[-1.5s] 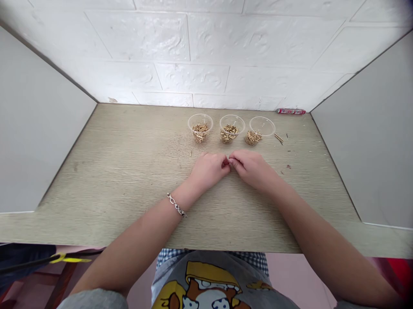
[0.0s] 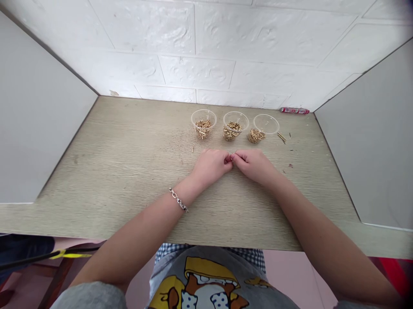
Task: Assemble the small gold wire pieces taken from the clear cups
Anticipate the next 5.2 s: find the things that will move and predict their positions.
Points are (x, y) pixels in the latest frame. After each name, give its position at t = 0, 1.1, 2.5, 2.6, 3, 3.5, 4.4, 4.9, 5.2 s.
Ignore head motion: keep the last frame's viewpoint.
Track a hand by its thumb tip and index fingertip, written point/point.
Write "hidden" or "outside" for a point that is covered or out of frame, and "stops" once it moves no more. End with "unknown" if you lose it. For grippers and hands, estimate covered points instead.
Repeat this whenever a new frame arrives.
right hand: (232, 157)/(240, 167) (233, 160)/(239, 168) (236, 156)/(242, 168) (236, 156)/(242, 168) (236, 156)/(240, 167) (235, 156)/(237, 167) (237, 161)/(236, 165) (238, 161)/(236, 164) (243, 159)/(236, 160)

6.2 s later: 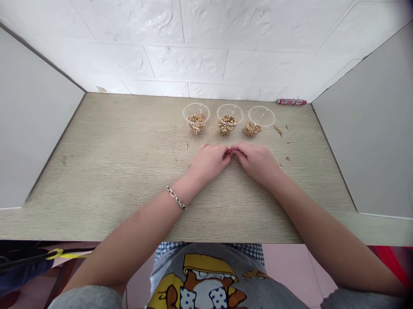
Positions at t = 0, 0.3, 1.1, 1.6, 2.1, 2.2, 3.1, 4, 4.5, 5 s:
small gold wire piece: (230, 150) (230, 150) (229, 148) (229, 148) (229, 149) (230, 149) (230, 150) (229, 147) (235, 140) (230, 143)
left hand: (228, 154)/(226, 159) (229, 153)/(225, 159) (228, 154)/(224, 158) (228, 154)/(224, 157) (227, 154)/(224, 158) (227, 154)/(224, 158) (227, 154)/(225, 159) (226, 151)/(224, 153) (239, 160)/(231, 167) (269, 253)/(282, 233)
right hand: (235, 152)/(229, 152) (234, 152)/(228, 153) (233, 152)/(230, 155) (233, 153)/(231, 156) (233, 154)/(230, 155) (232, 154)/(231, 156) (234, 154)/(230, 158) (231, 147)/(229, 149) (236, 142)/(233, 144) (232, 146)/(230, 147)

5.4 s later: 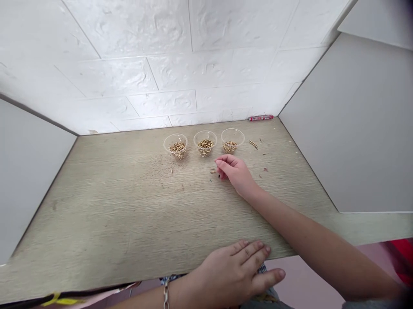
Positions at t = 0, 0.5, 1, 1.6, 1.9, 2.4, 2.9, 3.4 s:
small gold wire piece: (216, 160) (216, 160) (220, 156) (224, 154) (223, 155) (221, 157) stops
left hand: (259, 285)/(282, 271) (251, 297)/(272, 289) (213, 201)/(235, 189) (212, 185)/(222, 165) (207, 198)/(203, 188) (212, 190)/(208, 192) (214, 176)/(211, 179) (212, 174)/(209, 177)
right hand: (216, 161)/(216, 164) (217, 160)/(217, 163) (223, 157)/(223, 158) (225, 154)/(226, 155) (224, 156)/(223, 158) (222, 157)/(222, 159) stops

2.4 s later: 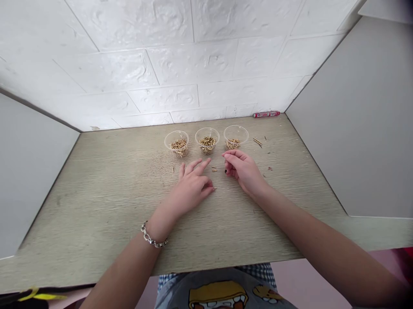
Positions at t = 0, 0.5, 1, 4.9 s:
left hand: (214, 188)/(210, 191) (216, 174)/(212, 177) (214, 172)/(211, 175) unknown

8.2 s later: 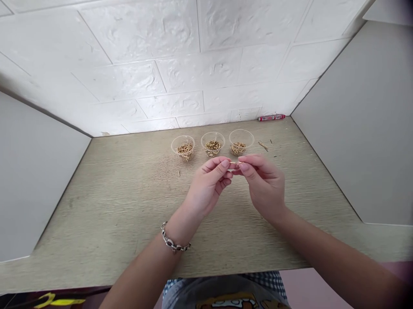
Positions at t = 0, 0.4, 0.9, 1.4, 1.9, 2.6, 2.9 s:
small gold wire piece: (237, 164) (233, 164) (230, 165) stops
left hand: (230, 161)/(228, 162) (230, 162)/(230, 165) (228, 162)/(230, 167) (226, 161)/(228, 168) stops
right hand: (241, 167)/(239, 162) (237, 167)/(233, 164) (235, 170)/(231, 166) (233, 170)/(229, 167) (231, 169)/(227, 169) (231, 170)/(228, 174) (233, 170)/(229, 173)

